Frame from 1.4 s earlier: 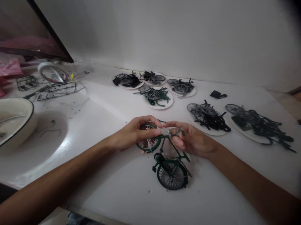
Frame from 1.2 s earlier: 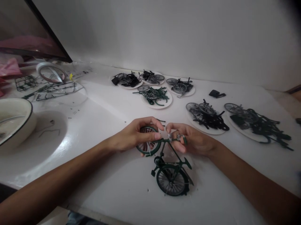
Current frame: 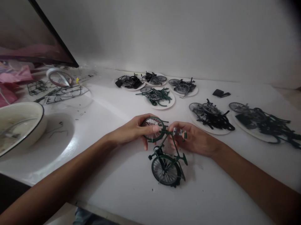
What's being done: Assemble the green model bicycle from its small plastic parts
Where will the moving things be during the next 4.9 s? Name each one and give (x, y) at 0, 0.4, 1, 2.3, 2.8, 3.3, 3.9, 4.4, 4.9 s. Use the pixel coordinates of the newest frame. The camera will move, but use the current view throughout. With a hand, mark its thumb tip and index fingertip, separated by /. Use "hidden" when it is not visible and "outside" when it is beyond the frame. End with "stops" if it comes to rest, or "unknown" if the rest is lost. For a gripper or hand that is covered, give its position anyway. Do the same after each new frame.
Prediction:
green model bicycle: (162, 150) (161, 157) (160, 156) (176, 102) (174, 102) (174, 102) (168, 107) (169, 106) (160, 114)
dark green U-shaped kickstand: (165, 123) (165, 123) (165, 123) (165, 123) (165, 123) (160, 130) (157, 130) hidden hidden
left hand: (163, 129)/(162, 126) (164, 138)/(160, 135) (164, 138)/(160, 135) (136, 111)/(140, 111) (151, 122)/(155, 117) (157, 132)/(161, 131) (154, 131)/(160, 129) (170, 133)/(167, 125) (159, 133)/(170, 130)
right hand: (186, 133)/(170, 133) (184, 143)/(168, 135) (181, 144)/(166, 137) (189, 108)/(187, 110) (182, 113)/(184, 109) (179, 116)/(181, 109) (180, 115)/(180, 113) (179, 115)/(178, 113) (178, 117)/(172, 125)

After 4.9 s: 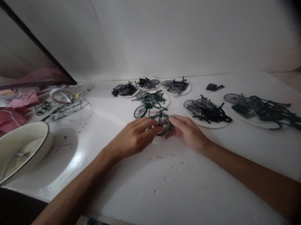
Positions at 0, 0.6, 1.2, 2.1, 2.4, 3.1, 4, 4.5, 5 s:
green model bicycle: (153, 116) (152, 120) (151, 121) (157, 111) (158, 107) (158, 106) (155, 112) (153, 114) (152, 114)
left hand: (154, 134)/(164, 130) (156, 134)/(161, 134) (156, 135)/(162, 136) (135, 124)/(139, 122) (148, 136)/(152, 133) (147, 128)/(151, 126) (153, 128)/(156, 125) (153, 128)/(155, 129) (153, 129)/(154, 131)
right hand: (170, 117)/(165, 125) (164, 127)/(161, 133) (163, 129)/(160, 133) (167, 124)/(166, 117) (168, 120)/(168, 116) (169, 121)/(167, 117) (165, 128)/(163, 120) stops

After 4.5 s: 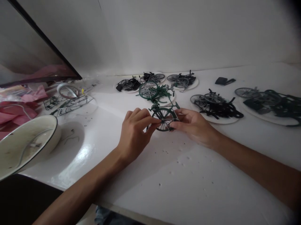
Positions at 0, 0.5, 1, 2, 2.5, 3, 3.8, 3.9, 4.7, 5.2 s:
green model bicycle: (159, 108) (158, 108) (157, 108) (154, 112) (155, 115) (155, 115) (154, 114) (150, 113) (162, 111) (162, 110)
dark green U-shaped kickstand: (151, 125) (153, 126) (154, 142) (157, 179) stops
left hand: (158, 123)/(160, 123) (159, 123)/(160, 126) (161, 127)/(163, 129) (164, 128)/(170, 126) (165, 128)/(170, 128) (169, 132)/(172, 129) (166, 128)/(169, 130) (169, 134)/(170, 135) (171, 140)/(172, 140) (169, 136)/(171, 136)
right hand: (170, 123)/(168, 115) (169, 123)/(168, 116) (172, 118)/(171, 113) (169, 116)/(168, 118) (168, 117)/(171, 125) (169, 117)/(173, 126) (173, 114)/(166, 128) (172, 116)/(165, 131) (171, 117)/(169, 122) (172, 116)/(171, 119)

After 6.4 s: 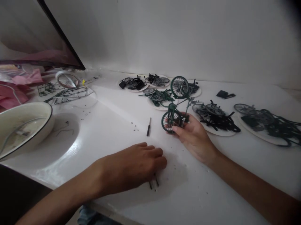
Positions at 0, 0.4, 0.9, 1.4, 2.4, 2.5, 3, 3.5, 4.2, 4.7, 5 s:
green model bicycle: (176, 106) (175, 107) (175, 108) (172, 109) (172, 113) (171, 112) (161, 177) (162, 185) (164, 191) (167, 189) (175, 178)
dark green U-shaped kickstand: (153, 181) (149, 155) (156, 125) (161, 129) (163, 135) (161, 133) hidden hidden hidden hidden hidden
left hand: (154, 172)/(155, 173) (143, 149)/(144, 154) (155, 126)/(159, 124) (160, 128)/(162, 129) (161, 133)/(163, 135) (160, 127)/(161, 129) (159, 139)/(163, 141) (163, 142)/(168, 145) (159, 148)/(167, 152) (159, 149)/(164, 149) (161, 140)/(166, 141)
right hand: (173, 126)/(178, 115) (173, 126)/(179, 115) (174, 126)/(175, 116) (171, 130)/(174, 117) (168, 131)/(174, 120) (168, 133)/(175, 122) (174, 153)/(168, 149) (179, 157)/(172, 164) (176, 158)/(173, 167) (176, 154)/(175, 161) (169, 156)/(174, 151)

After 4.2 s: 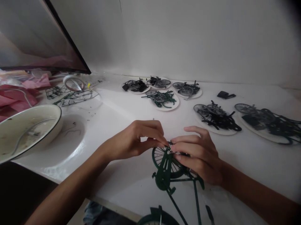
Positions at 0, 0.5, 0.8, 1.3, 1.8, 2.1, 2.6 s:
green model bicycle: (169, 184) (172, 182) (179, 173) (178, 176) (192, 142) (177, 111) (172, 108)
dark green U-shaped kickstand: hidden hidden hidden hidden (158, 139) (166, 136) (165, 134)
left hand: (164, 145)/(171, 148) (164, 146)/(168, 146) (165, 138)/(170, 139) (165, 139)/(169, 140) (161, 135)/(165, 139) (167, 134)/(162, 137) (166, 131)/(164, 128)
right hand: (180, 155)/(177, 163) (179, 151)/(178, 158) (173, 153)/(177, 148) (174, 154)/(179, 150) (170, 144)/(173, 138) (170, 136)/(173, 128) (170, 134)/(170, 127)

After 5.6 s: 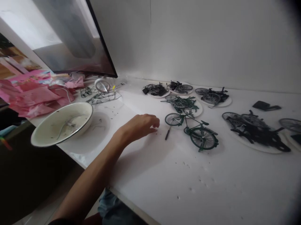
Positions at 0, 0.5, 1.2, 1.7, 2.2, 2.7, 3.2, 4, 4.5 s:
left hand: (155, 129)/(157, 128) (157, 129)/(159, 133) (176, 151)/(184, 150) (183, 157)/(187, 153) (190, 164)/(185, 157) (170, 147)/(169, 145) (156, 128)/(158, 132) (154, 121)/(157, 122) (187, 106)/(189, 109)

